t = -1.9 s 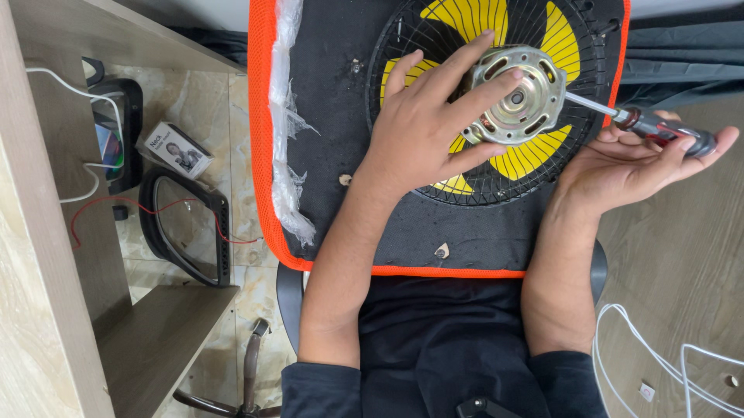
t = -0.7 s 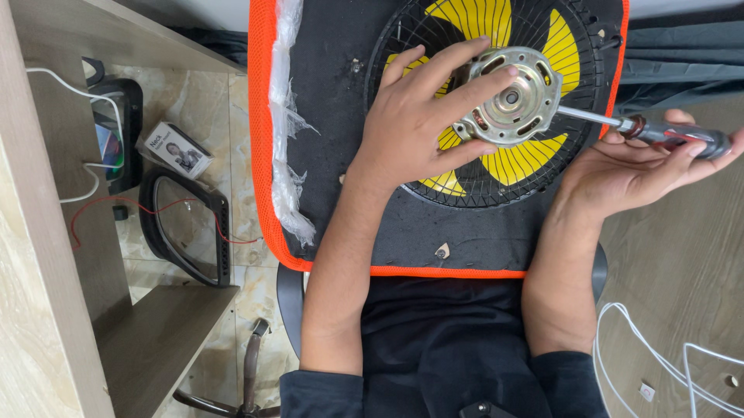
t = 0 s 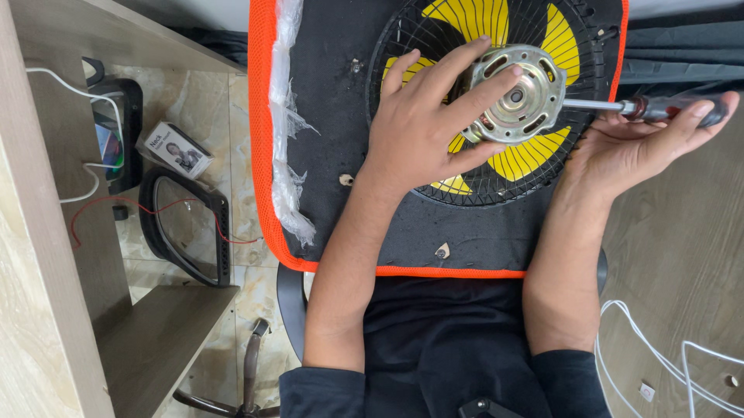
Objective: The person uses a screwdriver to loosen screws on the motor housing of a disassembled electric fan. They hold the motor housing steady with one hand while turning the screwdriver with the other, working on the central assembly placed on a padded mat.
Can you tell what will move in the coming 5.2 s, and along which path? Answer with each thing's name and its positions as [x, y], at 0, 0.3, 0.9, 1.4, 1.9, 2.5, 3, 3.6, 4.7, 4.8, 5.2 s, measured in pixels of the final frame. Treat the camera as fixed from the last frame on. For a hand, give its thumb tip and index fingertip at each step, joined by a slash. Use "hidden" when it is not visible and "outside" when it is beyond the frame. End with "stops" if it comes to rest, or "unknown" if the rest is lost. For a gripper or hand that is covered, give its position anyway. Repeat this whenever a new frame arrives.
screwdriver with black and red handle: [645, 108] [641, 111] [637, 112] [641, 113] [637, 111] [636, 114] [639, 115] [631, 114] stops
left hand: [507, 149]/[515, 76] [506, 151]/[514, 79] [507, 147]/[487, 61] [506, 147]/[479, 54] unknown
right hand: [704, 118]/[723, 95] [687, 125]/[721, 95] [691, 134]/[717, 99] [696, 123]/[715, 99] [683, 126]/[717, 100] [688, 133]/[721, 99] [685, 124]/[720, 103] [676, 133]/[708, 94] [689, 126]/[698, 91] [689, 127]/[698, 90] [674, 128]/[704, 96]

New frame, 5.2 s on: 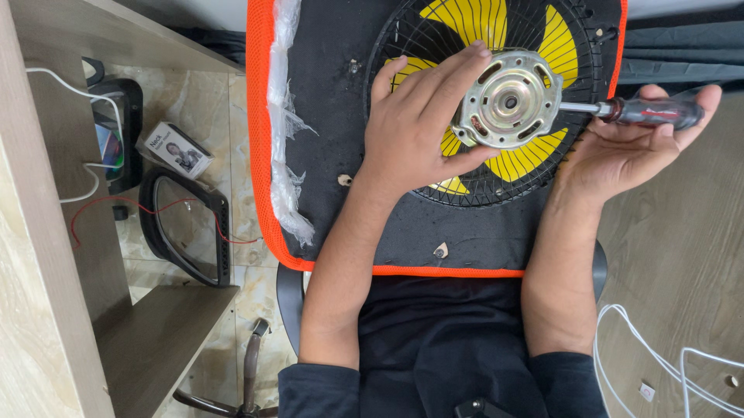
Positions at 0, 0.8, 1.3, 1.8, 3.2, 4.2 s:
left hand: [503, 147]/[481, 57] [503, 144]/[497, 62] [501, 147]/[505, 62] [510, 147]/[501, 58] [513, 148]/[509, 59] [507, 144]/[511, 58]
right hand: [674, 128]/[704, 95] [673, 128]/[704, 97] [690, 130]/[701, 101] [667, 132]/[705, 99] [691, 130]/[701, 108] [689, 138]/[704, 114]

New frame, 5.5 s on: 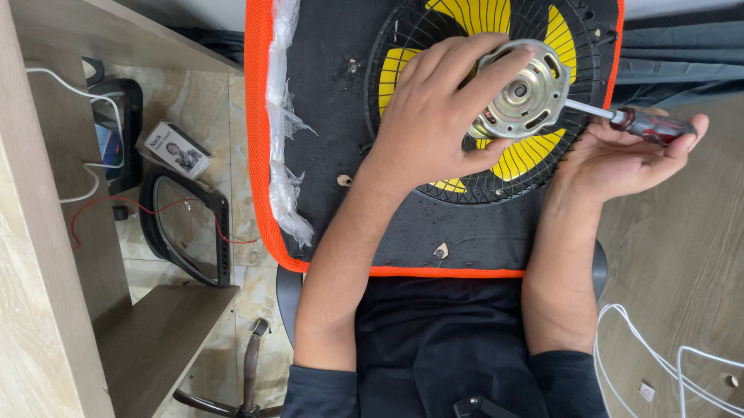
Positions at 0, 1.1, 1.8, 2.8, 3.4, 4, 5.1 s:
left hand: [504, 139]/[525, 56] [498, 141]/[512, 50] [500, 143]/[510, 57] stops
right hand: [692, 140]/[697, 115] [682, 143]/[716, 113] [686, 127]/[709, 104] [690, 130]/[708, 106] [689, 129]/[706, 107] [676, 130]/[709, 102] [691, 133]/[700, 105]

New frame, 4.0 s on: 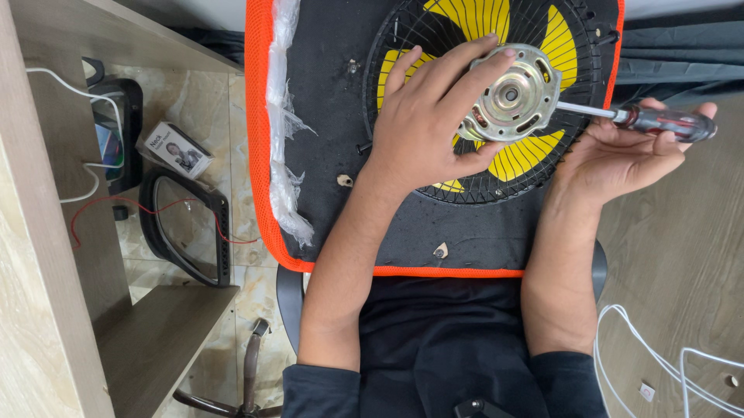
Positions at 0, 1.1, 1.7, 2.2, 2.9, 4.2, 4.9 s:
left hand: [500, 142]/[507, 60] [499, 143]/[509, 62] [500, 143]/[510, 62] [499, 144]/[510, 60] [517, 143]/[507, 56] [521, 143]/[508, 55] [528, 138]/[516, 54]

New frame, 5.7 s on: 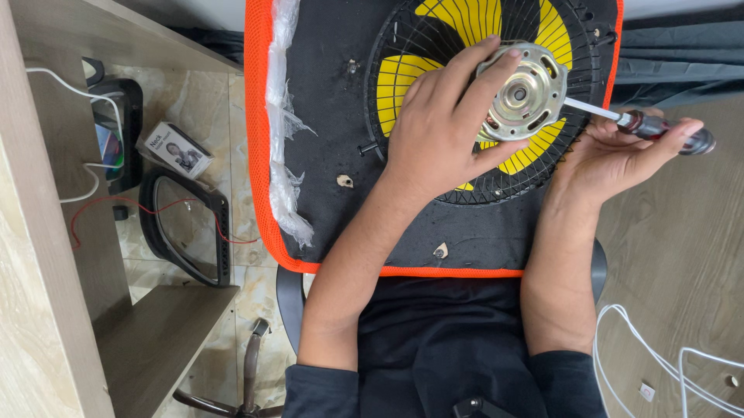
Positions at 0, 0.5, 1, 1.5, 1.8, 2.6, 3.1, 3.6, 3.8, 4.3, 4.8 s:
left hand: [527, 141]/[513, 54] [529, 142]/[517, 54] [515, 144]/[513, 51] [501, 133]/[514, 48] [502, 134]/[515, 46] [503, 135]/[517, 49] [499, 135]/[515, 47] [497, 135]/[511, 46] [494, 135]/[510, 47] stops
right hand: [695, 131]/[645, 127] [696, 131]/[667, 122] [696, 131]/[675, 119] [697, 130]/[678, 117] [697, 128]/[674, 119] [702, 129]/[677, 117] [699, 133]/[676, 120] [679, 142]/[700, 108] [678, 134]/[705, 103] [686, 141]/[647, 139] [671, 148]/[688, 105]

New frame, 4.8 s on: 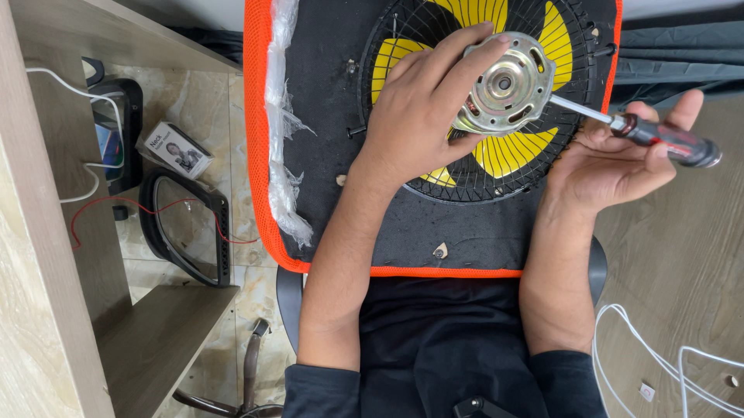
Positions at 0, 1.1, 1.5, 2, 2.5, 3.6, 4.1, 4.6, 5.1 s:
screwdriver with black and red handle: [636, 129] [642, 122] [646, 120] [641, 125] [646, 119] [644, 120] [648, 117] [635, 134] [638, 126]
right hand: [671, 145]/[687, 102] [687, 130]/[664, 110] [676, 135]/[683, 100] [683, 136]/[663, 107] [679, 132]/[665, 110] [682, 133]/[665, 106] [671, 133]/[675, 104] [684, 139]/[663, 117] [682, 132]/[667, 107]

